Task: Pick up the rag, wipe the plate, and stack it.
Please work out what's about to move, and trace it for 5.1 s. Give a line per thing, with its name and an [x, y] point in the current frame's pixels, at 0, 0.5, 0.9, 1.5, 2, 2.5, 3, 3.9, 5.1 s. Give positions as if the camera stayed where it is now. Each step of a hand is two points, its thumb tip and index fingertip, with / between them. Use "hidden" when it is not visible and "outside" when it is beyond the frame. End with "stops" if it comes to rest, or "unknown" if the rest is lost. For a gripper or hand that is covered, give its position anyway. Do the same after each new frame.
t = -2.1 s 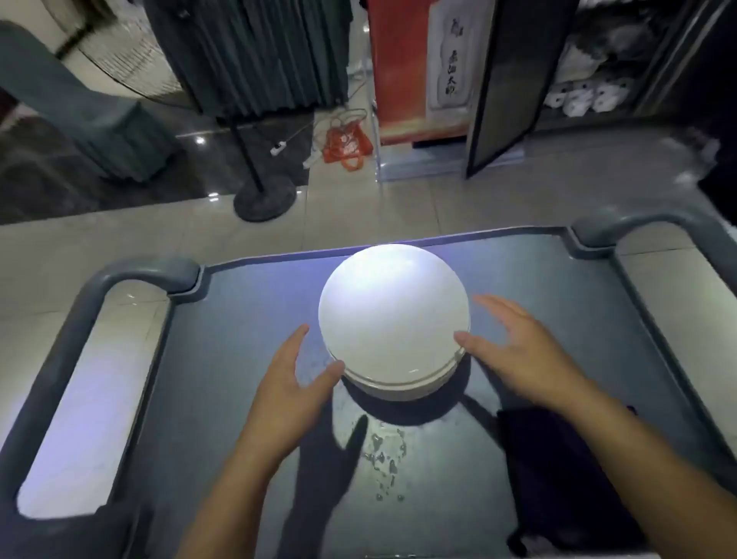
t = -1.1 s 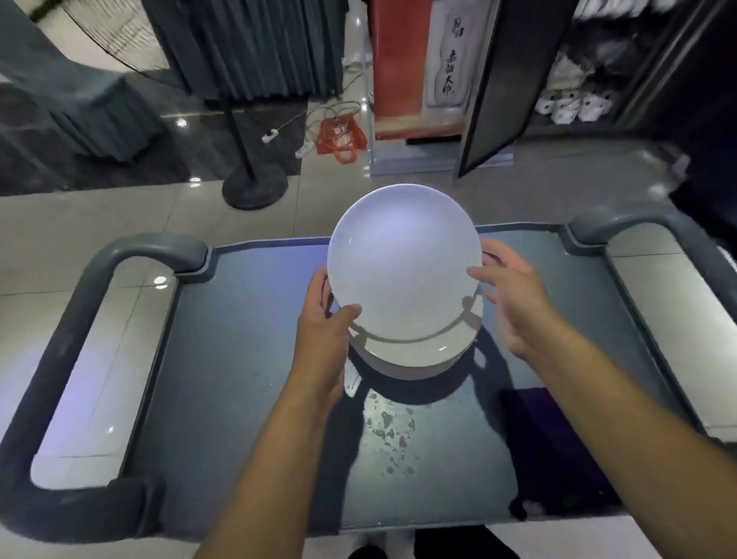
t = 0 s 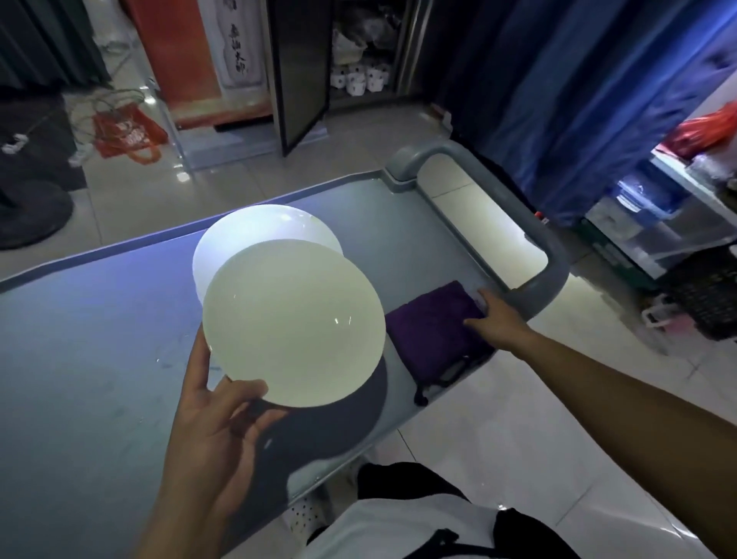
white round plate: [294, 323] [276, 317] [260, 305] [248, 310] [228, 315] [251, 315] [252, 330] [347, 220] [376, 184]
purple rag with black trim: [439, 334] [441, 329] [459, 268] [427, 336] [417, 323] [427, 326] [420, 305] [403, 63] [477, 236]
left hand: [265, 382]/[226, 308] [243, 374]/[204, 302] [230, 362]/[189, 294] [217, 366]/[179, 299] [195, 368]/[148, 306] [215, 379]/[177, 305] [209, 400]/[158, 321] [342, 310]/[260, 191] [398, 266]/[276, 185]
right hand: [462, 322]/[471, 295] [459, 305]/[450, 297] [480, 270]/[464, 262] [445, 346]/[431, 350] [411, 323]/[405, 295] [404, 351]/[405, 329] [428, 282]/[421, 269] [388, 103]/[373, 10] [536, 288]/[438, 230]

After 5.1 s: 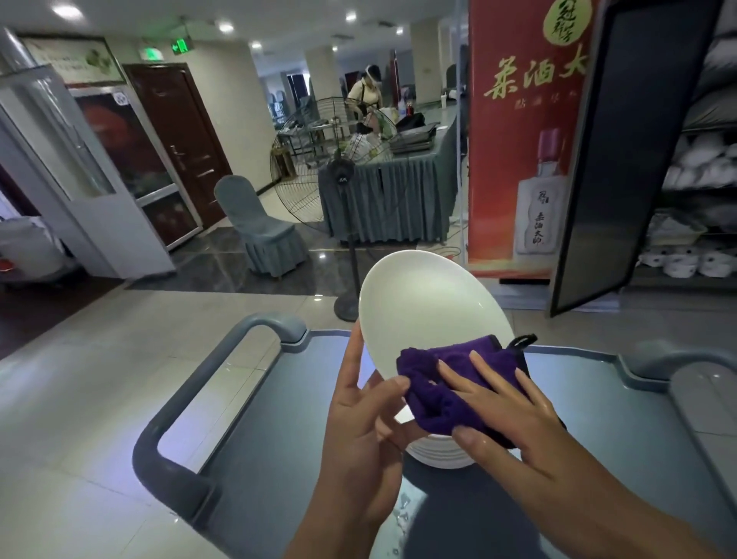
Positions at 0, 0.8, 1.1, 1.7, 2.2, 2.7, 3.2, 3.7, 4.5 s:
white round plate: [435, 334] [436, 371] [417, 376] [408, 319] [478, 358] [430, 369] [428, 383] [463, 393] [397, 377]
purple rag with black trim: [461, 386] [456, 288] [404, 292] [473, 403] [516, 273] [452, 400] [460, 399] [570, 386] [523, 387]
left hand: [428, 390]/[382, 317] [395, 429]/[375, 334] [380, 427]/[356, 331] [376, 382]/[349, 307] [446, 415]/[415, 319] [403, 413]/[375, 349] [411, 393]/[388, 353] [381, 425]/[380, 364] [385, 432]/[372, 358]
right hand: [460, 433]/[426, 366] [436, 351]/[415, 266] [378, 344]/[351, 288] [474, 403]/[447, 365] [479, 272]/[468, 240] [431, 444]/[396, 390] [480, 455]/[440, 399] [544, 383]/[514, 334] [532, 334]/[519, 327]

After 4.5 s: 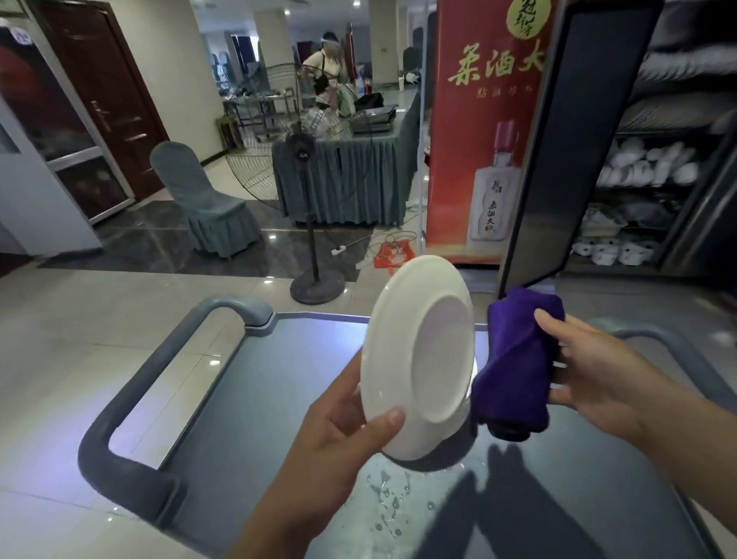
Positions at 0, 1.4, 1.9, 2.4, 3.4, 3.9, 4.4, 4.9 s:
white round plate: [419, 357] [311, 322] [353, 336] [294, 319] [276, 342] [281, 315] [282, 337] [258, 343]
purple rag with black trim: [518, 363] [294, 332] [333, 373] [445, 447] [344, 295] [274, 397] [327, 284] [258, 346]
left hand: [409, 413]/[391, 338] [248, 321]/[316, 319] [312, 330]/[364, 332] [249, 324]/[294, 296] [207, 351]/[272, 315] [260, 337]/[267, 298] [286, 384]/[277, 320] [224, 370]/[259, 321]
right hand: [529, 313]/[514, 306] [300, 398]/[267, 347] [333, 430]/[303, 401] [468, 401]/[455, 384] [349, 307]/[330, 303] [284, 388]/[287, 363] [303, 289]/[329, 273] [251, 400]/[242, 346]

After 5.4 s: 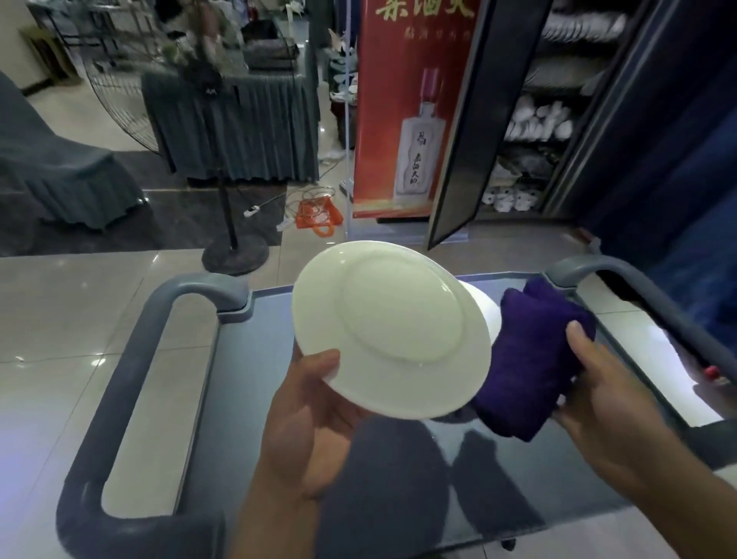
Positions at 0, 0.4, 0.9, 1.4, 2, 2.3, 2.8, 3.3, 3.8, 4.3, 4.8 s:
white round plate: [391, 330] [413, 375] [332, 339] [359, 340] [471, 361] [503, 346] [501, 339] [453, 326] [518, 329] [537, 335] [479, 338]
purple rag with black trim: [532, 360] [407, 299] [390, 362] [421, 360] [558, 411] [585, 355] [499, 290] [544, 363] [497, 300] [548, 408] [544, 478]
left hand: [344, 378]/[357, 319] [368, 381]/[379, 319] [340, 350]/[311, 315] [379, 336]/[348, 312] [441, 391]/[421, 316] [461, 392]/[445, 310] [467, 379]/[457, 307] [452, 380]/[406, 304] [533, 384]/[491, 294] [531, 364]/[506, 297] [462, 360]/[441, 321]
right hand: [566, 323]/[534, 304] [421, 340]/[390, 294] [365, 405]/[362, 343] [427, 397]/[417, 345] [542, 393]/[525, 373] [583, 322]/[567, 322] [513, 322]/[475, 295] [567, 319]/[540, 325] [523, 317]/[505, 278] [586, 423]/[566, 412] [538, 519]/[519, 484]

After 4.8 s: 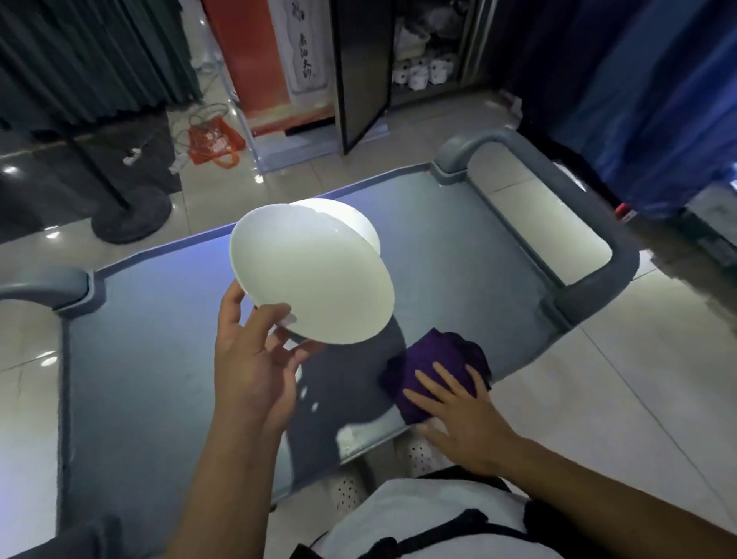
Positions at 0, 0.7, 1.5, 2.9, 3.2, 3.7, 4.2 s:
white round plate: [312, 274] [447, 321] [461, 229] [443, 230] stops
white round plate: [343, 225] [343, 225] [343, 225] [312, 249] [305, 249] [291, 231] [301, 265]
purple rag with black trim: [438, 372] [427, 394] [427, 394] [427, 394] [427, 394] [427, 394] [432, 377]
left hand: [287, 308]/[260, 268] [401, 340]/[393, 303] [437, 260]/[438, 254] [273, 284]/[253, 263] [272, 286]/[245, 257] [262, 273]/[219, 225] [274, 315]/[252, 264]
right hand: [420, 418]/[409, 388] [524, 252]/[505, 292] [475, 182]/[473, 199] [372, 219]/[368, 234] [364, 223]/[365, 224] [379, 216]/[374, 222] [435, 414]/[411, 379]

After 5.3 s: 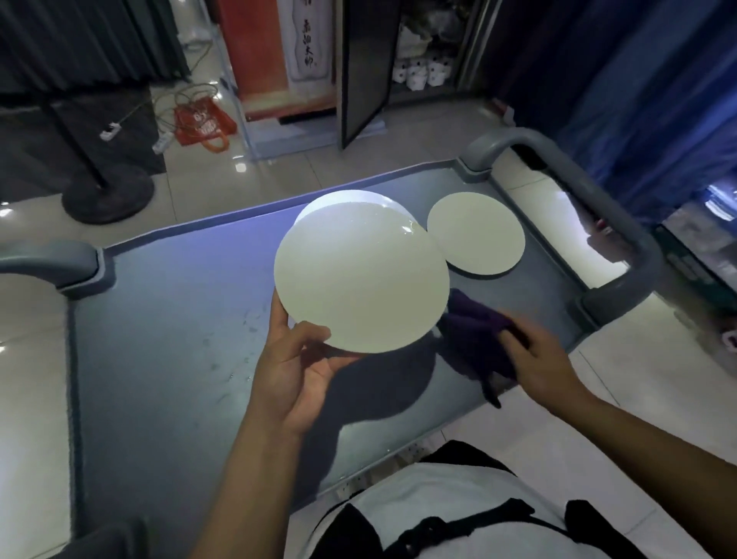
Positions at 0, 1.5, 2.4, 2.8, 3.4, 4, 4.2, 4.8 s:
white round plate: [362, 278] [357, 246] [301, 222] [342, 220] [421, 202] [459, 224] [478, 216] [437, 250]
purple rag with black trim: [479, 337] [326, 236] [463, 277] [490, 260] [361, 142] [480, 222] [523, 226] [516, 240]
left hand: [338, 327]/[309, 267] [339, 303]/[314, 213] [263, 277]/[231, 206] [302, 279]/[282, 206] [398, 263]/[376, 177] [470, 299]/[412, 218] [490, 289]/[421, 208] [440, 305]/[385, 247]
right hand: [497, 332]/[482, 321] [321, 214]/[288, 204] [493, 243]/[455, 226] [521, 203]/[486, 203] [390, 205]/[316, 110] [542, 280]/[451, 244] [582, 292]/[511, 261] [557, 178]/[513, 195]

